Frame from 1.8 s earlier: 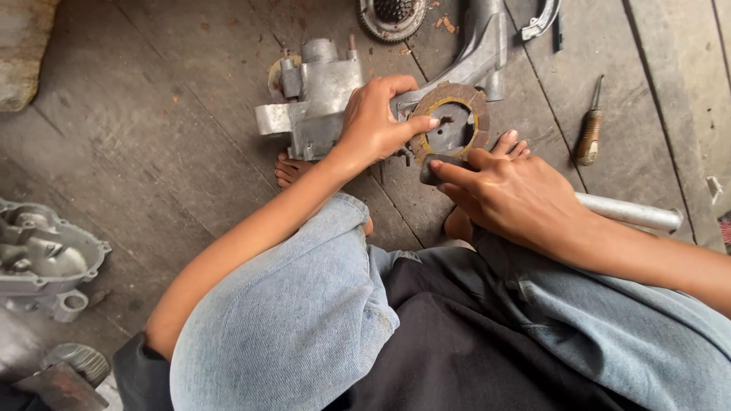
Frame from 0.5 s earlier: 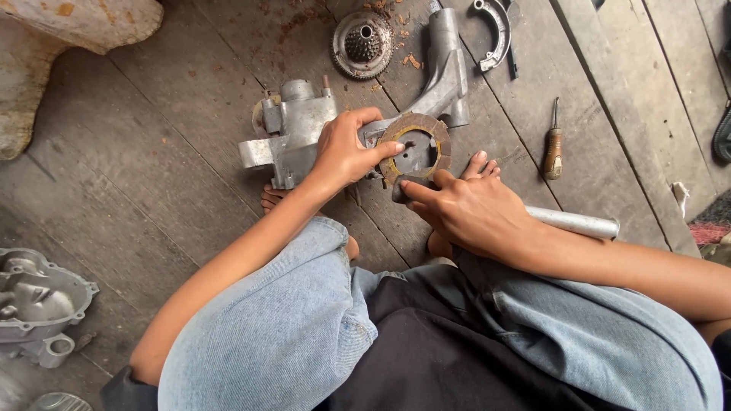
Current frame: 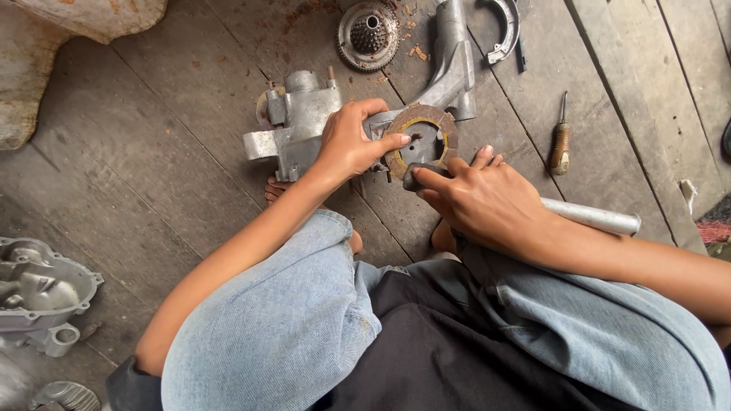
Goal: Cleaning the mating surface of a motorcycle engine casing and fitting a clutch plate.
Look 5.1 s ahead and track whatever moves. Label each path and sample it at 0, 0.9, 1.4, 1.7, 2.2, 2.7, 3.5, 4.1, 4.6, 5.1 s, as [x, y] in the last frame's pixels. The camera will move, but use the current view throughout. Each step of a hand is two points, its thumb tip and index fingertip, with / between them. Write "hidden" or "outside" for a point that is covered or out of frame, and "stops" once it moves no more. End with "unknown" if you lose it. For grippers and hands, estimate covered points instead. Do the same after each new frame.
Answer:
brown clutch friction plate ring: [419, 140] [421, 140] [420, 140] [421, 138] [421, 139] [418, 139] [409, 127] stops
scraper blade with silver pipe handle: [557, 209] [542, 198] [550, 200] [527, 191] [569, 209] [548, 192] [538, 192] [548, 194] [552, 194] [545, 192]
left hand: [399, 140]/[388, 130] [403, 141]/[388, 129] [388, 136]/[391, 124] [390, 132]/[390, 127] [389, 140]/[400, 85] [398, 122]/[418, 106] [388, 130]/[393, 99] [388, 132]/[379, 98] stops
right hand: [428, 192]/[422, 177] [424, 178]/[406, 160] [429, 179]/[414, 164] [422, 170]/[403, 151] [426, 181]/[416, 148] [423, 179]/[413, 151] [416, 176]/[405, 148] [421, 178]/[410, 150] [425, 176]/[416, 150] [417, 168]/[413, 148]

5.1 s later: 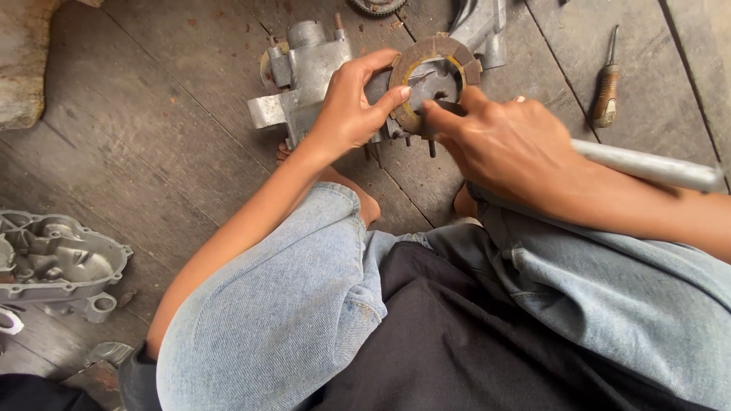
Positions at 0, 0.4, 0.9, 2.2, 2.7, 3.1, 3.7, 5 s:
scraper blade with silver pipe handle: [596, 153] [572, 147] [587, 151] [607, 149] [609, 159] [609, 164] [612, 165] [602, 163]
left hand: [410, 87]/[398, 50] [409, 84]/[397, 48] [410, 87]/[397, 50] [410, 84]/[395, 47] [411, 86]/[396, 48] [411, 87]/[396, 48] [410, 86]/[396, 48] [425, 103]/[394, 49]
right hand: [442, 131]/[437, 107] [428, 131]/[420, 100] [431, 138]/[434, 115] [446, 135]/[444, 110] [450, 137]/[453, 113] [453, 141]/[455, 116] [451, 142]/[450, 113] [442, 152]/[446, 139]

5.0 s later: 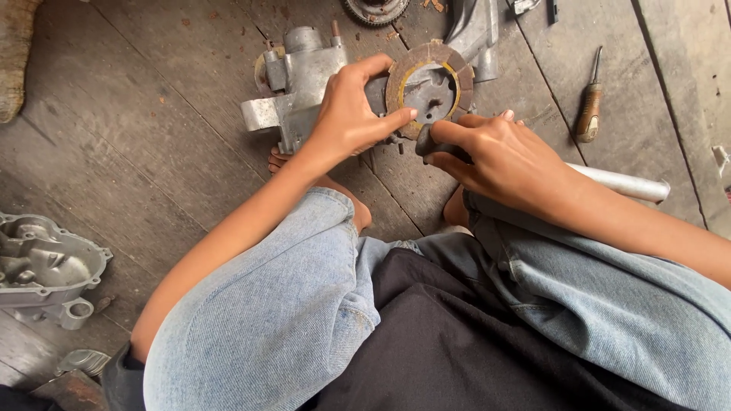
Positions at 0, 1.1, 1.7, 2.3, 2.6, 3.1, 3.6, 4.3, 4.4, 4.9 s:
left hand: [418, 112]/[388, 57] [422, 122]/[392, 56] [422, 119]/[401, 77] [422, 117]/[395, 82] [421, 116]/[396, 81] [420, 115]/[399, 80] [419, 116]/[401, 82] [416, 117]/[401, 78] [415, 116]/[400, 77] [420, 109]/[401, 70]
right hand: [434, 161]/[438, 147] [435, 166]/[433, 134] [433, 173]/[432, 139] [431, 176]/[430, 144] [430, 172]/[430, 141] [429, 168]/[429, 134] [431, 158]/[428, 135] [440, 155]/[434, 137] [444, 158]/[442, 144] [427, 159]/[438, 133]

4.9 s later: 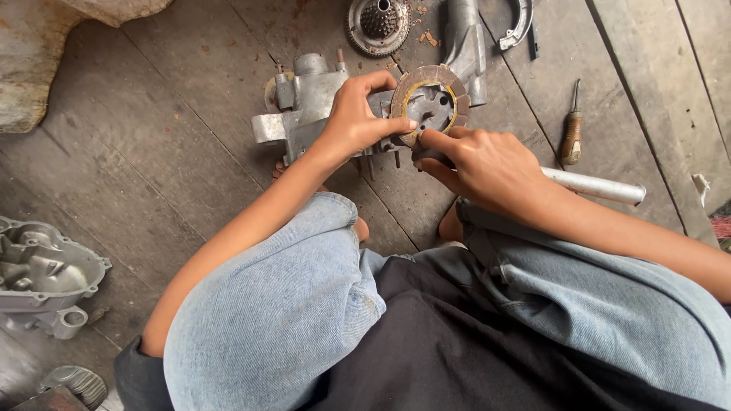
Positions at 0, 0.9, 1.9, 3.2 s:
left hand: [417, 124]/[399, 90] [418, 122]/[399, 92] [417, 119]/[397, 92] [413, 109]/[397, 94]
right hand: [423, 167]/[432, 145] [424, 168]/[431, 147] [413, 163]/[419, 141] [416, 160]/[420, 133]

